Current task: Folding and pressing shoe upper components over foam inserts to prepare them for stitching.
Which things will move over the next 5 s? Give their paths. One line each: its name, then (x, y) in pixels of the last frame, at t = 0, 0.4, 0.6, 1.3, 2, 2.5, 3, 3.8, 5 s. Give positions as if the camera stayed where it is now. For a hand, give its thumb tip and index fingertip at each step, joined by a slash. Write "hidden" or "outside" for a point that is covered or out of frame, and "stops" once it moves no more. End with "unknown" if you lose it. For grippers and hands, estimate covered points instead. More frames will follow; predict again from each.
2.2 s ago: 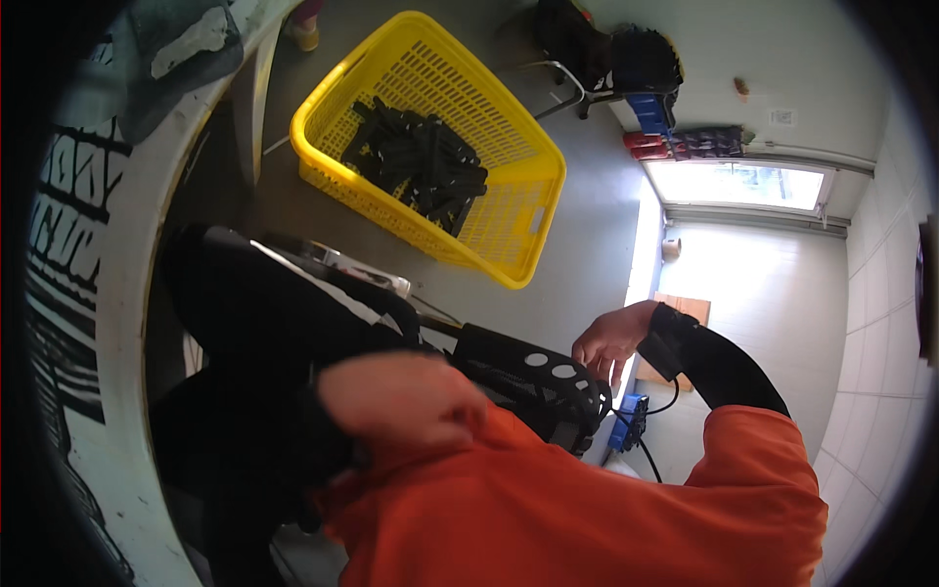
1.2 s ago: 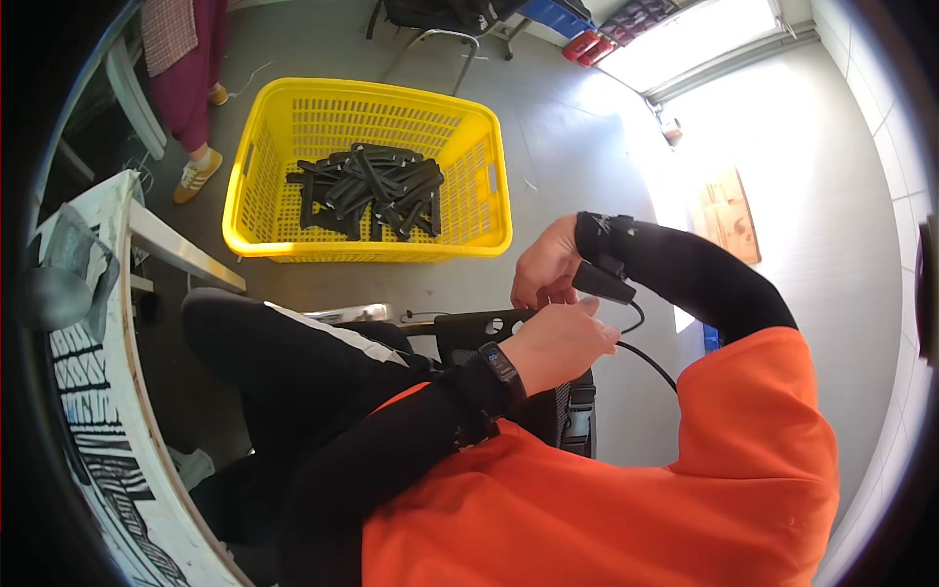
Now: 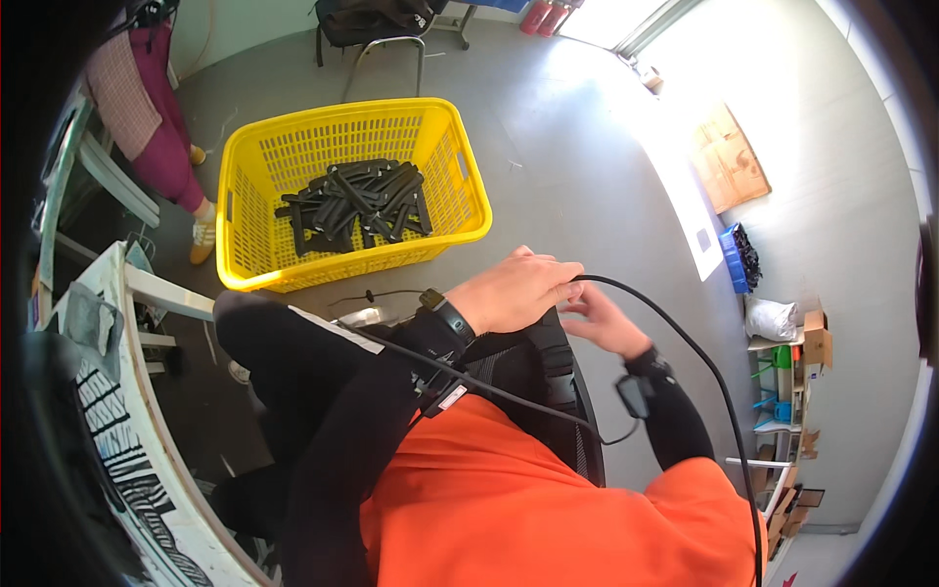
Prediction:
left hand: (577, 289)/(566, 293) (565, 290)/(564, 282) (563, 257)/(562, 257) (539, 341)/(498, 328) (495, 289)/(489, 305) (399, 418)/(400, 393) (240, 401)/(265, 363) (302, 434)/(292, 413) unknown
right hand: (561, 319)/(556, 289) (548, 327)/(534, 312) (553, 312)/(545, 306) (522, 289)/(506, 279) (504, 285)/(496, 274) (503, 536)/(483, 511) (100, 273)/(116, 256) unknown

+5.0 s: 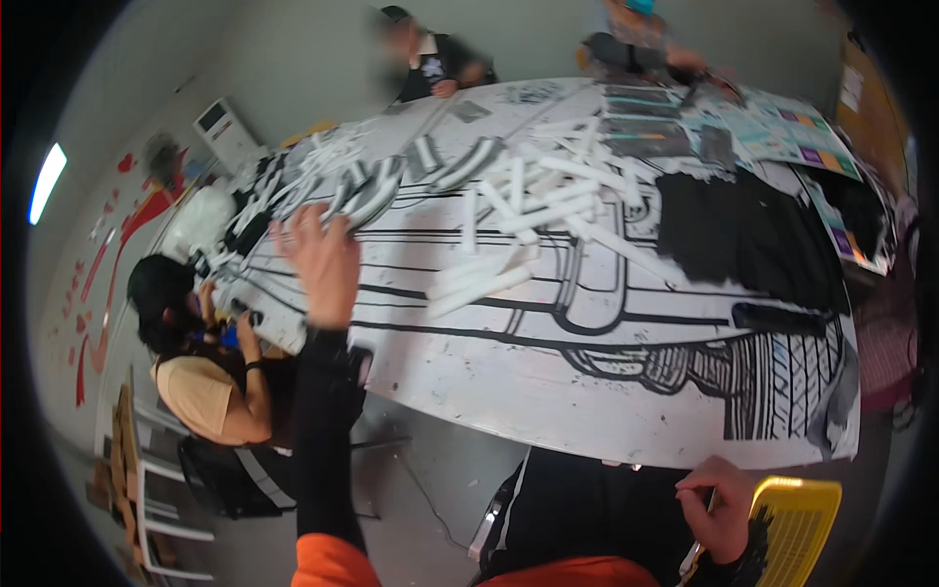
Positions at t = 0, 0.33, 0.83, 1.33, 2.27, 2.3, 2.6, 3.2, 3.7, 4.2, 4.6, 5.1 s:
black and grey shoe upper piece with white foam insert: (367, 198) (628, 424) (659, 422) (653, 421) (644, 436) (645, 436) (645, 435) (646, 428) (643, 430) (641, 430) (641, 428) (651, 428)
left hand: (346, 236)/(344, 221) (534, 455)/(558, 451) (652, 478)/(689, 457) (656, 471)/(688, 451) (596, 471)/(626, 446) (599, 473)/(624, 450) (602, 470)/(625, 436) (616, 449)/(625, 424) (624, 468)/(640, 455) (627, 467)/(642, 453) (634, 462)/(640, 450) (638, 449)/(652, 404)
right hand: (684, 495)/(684, 489) (742, 466)/(754, 457) (702, 492)/(712, 476) (692, 490)/(696, 478) (695, 485)/(692, 461) (697, 486)/(693, 463) (695, 479)/(700, 459) (688, 463)/(713, 450) (690, 458)/(718, 454) (691, 461)/(719, 455) (690, 460)/(718, 452) (687, 451)/(714, 445)

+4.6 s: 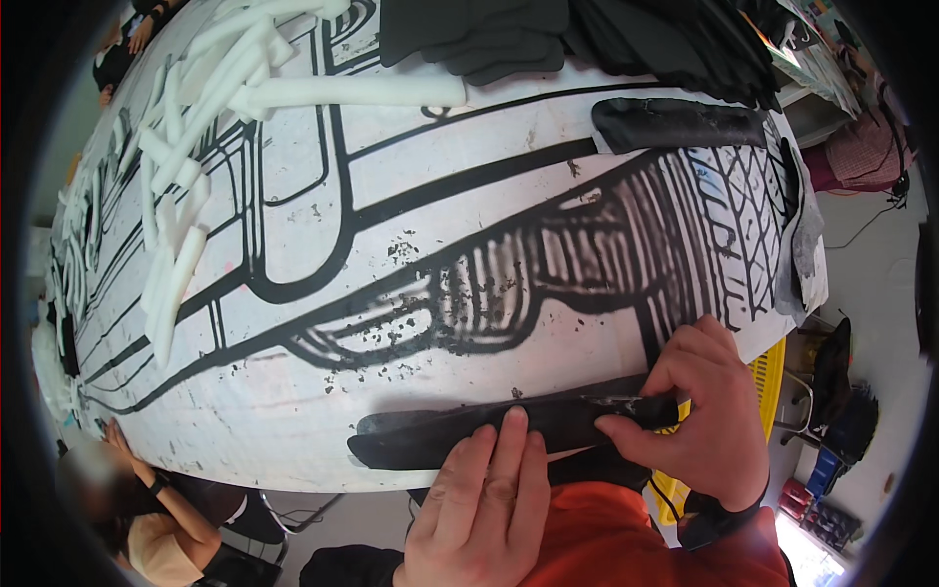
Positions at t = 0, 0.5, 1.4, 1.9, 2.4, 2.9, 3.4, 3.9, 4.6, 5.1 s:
black and grey shoe upper piece with white foam insert: (511, 423) (524, 431) (643, 513) (661, 508) (665, 509) (674, 504) (698, 532) (698, 523) (698, 513) (700, 502)
left hand: (523, 466)/(525, 445) (517, 479)/(509, 418) (624, 545)/(600, 540) (629, 536)/(617, 525) (636, 538)/(624, 523) (629, 526)/(624, 514) (675, 561)/(701, 552) (683, 544)/(693, 549) (670, 536)/(681, 514) (670, 521)/(668, 515)
right hand: (616, 422)/(661, 408) (607, 412)/(652, 392) (649, 526)/(663, 491) (656, 512)/(672, 486) (664, 502)/(678, 484) (665, 521)/(692, 477) (675, 545)/(692, 499) (669, 533)/(681, 497) (701, 517)/(727, 491) (706, 504)/(724, 478)

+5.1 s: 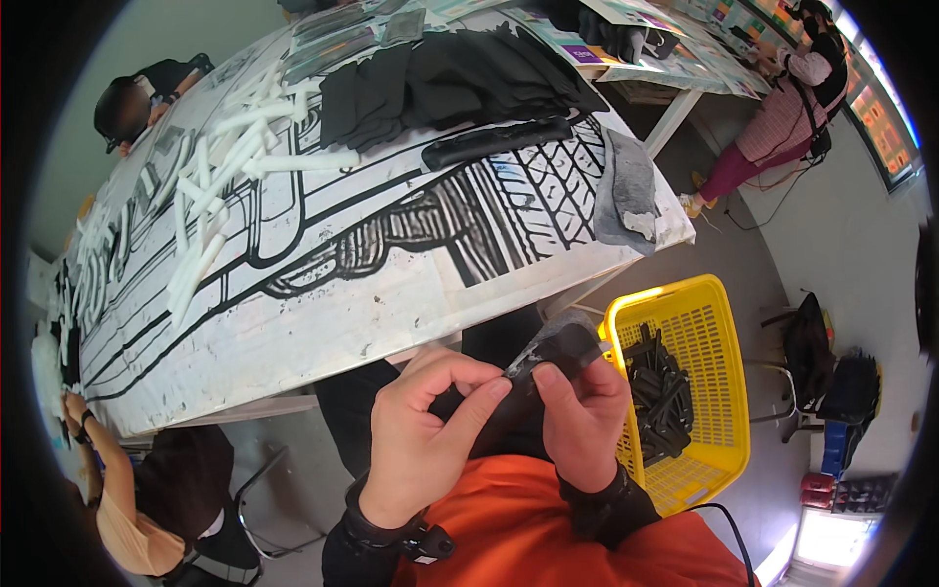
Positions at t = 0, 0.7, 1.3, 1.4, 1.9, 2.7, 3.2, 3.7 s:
black and grey shoe upper piece with white foam insert: (524, 370) (531, 375) (542, 381) (538, 388) (501, 428) (513, 404) (532, 418) (544, 418)
left hand: (499, 388)/(492, 379) (506, 399)/(496, 394) (513, 413)/(501, 359) (502, 414)/(492, 335) (477, 375)/(487, 361) (494, 382)/(492, 378) (501, 359)/(514, 364) (547, 485)/(558, 378)
right hand: (535, 375)/(542, 347) (547, 365)/(549, 340) (548, 384)/(555, 342) (541, 397)/(547, 351) (515, 428)/(518, 379) (545, 392)/(566, 360) (566, 456)/(575, 456) (556, 430)/(587, 412)

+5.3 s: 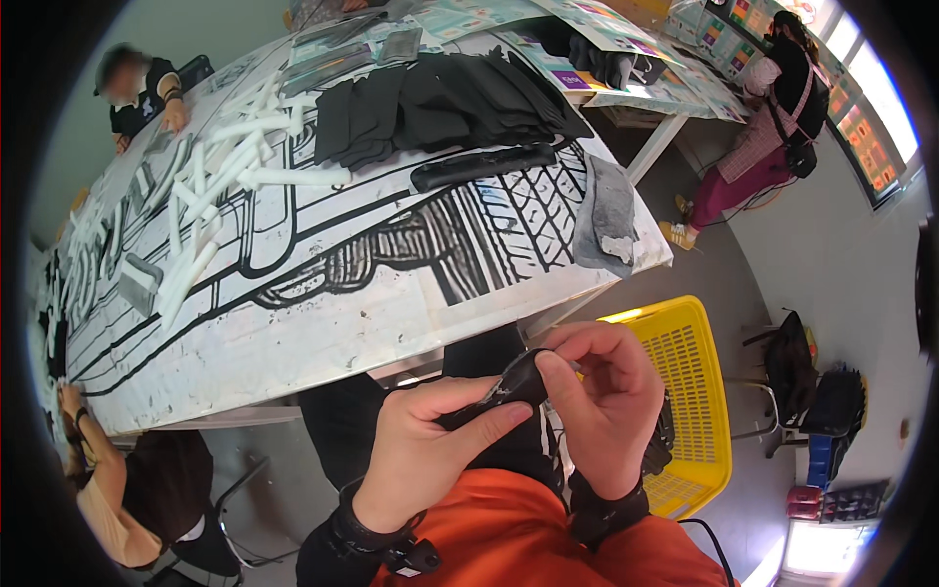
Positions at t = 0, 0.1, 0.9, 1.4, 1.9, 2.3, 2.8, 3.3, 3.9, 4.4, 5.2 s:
black and grey shoe upper piece with white foam insert: (502, 393) (500, 393) (514, 395) (527, 378) (469, 384) (497, 379) (506, 383) (504, 378) (512, 386) stops
left hand: (521, 418)/(514, 384) (519, 418)/(512, 381) (523, 400)/(523, 373) (500, 432)/(406, 288) (461, 417)/(458, 401) (482, 412)/(476, 380) (475, 396)/(470, 383) (488, 397)/(483, 373) (492, 392)/(489, 374) (492, 396)/(490, 383) (509, 391)/(511, 371)
right hand: (536, 369)/(558, 350) (536, 370)/(559, 351) (532, 384)/(572, 367) (535, 419)/(586, 381) (509, 459)/(552, 371) (511, 379)/(521, 350) (532, 371)/(536, 354) (513, 377)/(522, 359) (542, 377)/(550, 342) (547, 369)/(547, 347) (542, 366)/(545, 348)

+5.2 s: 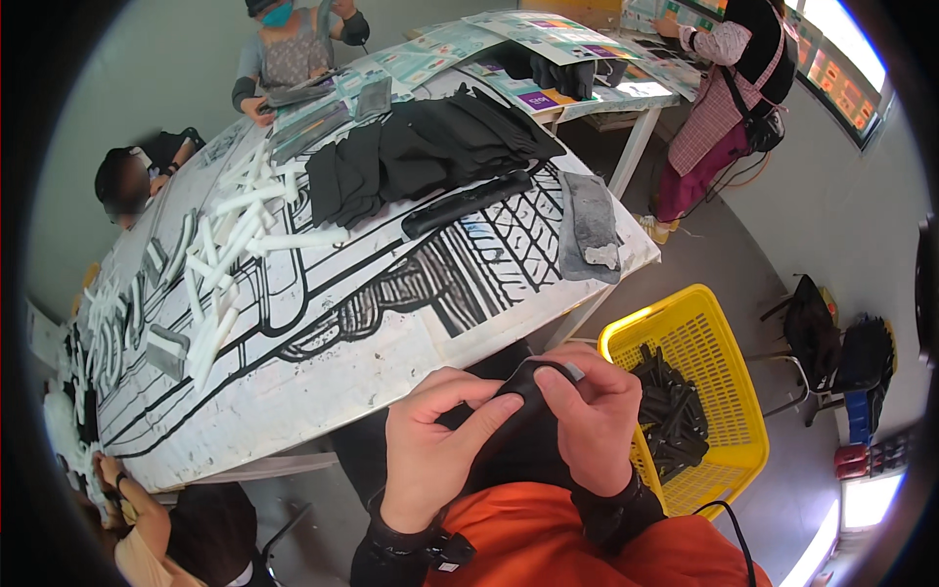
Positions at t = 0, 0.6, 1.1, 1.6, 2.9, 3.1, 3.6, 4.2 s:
black and grey shoe upper piece with white foam insert: (511, 399) (544, 393) (482, 442) (465, 457) (475, 444) (475, 438) (473, 437) (511, 399)
left hand: (507, 405)/(507, 387) (334, 425)/(475, 404) (453, 495)/(445, 432) (448, 403)/(475, 389) (445, 388)/(452, 413) (449, 392)/(468, 398) (443, 445)/(474, 426) (501, 437)/(496, 435)
right hand: (532, 379)/(532, 363) (534, 477)/(526, 473) (485, 428)/(482, 418) (458, 464)/(477, 461) (467, 441)/(486, 446) (473, 425)/(482, 431) (478, 433)/(497, 427) (513, 385)/(519, 387)

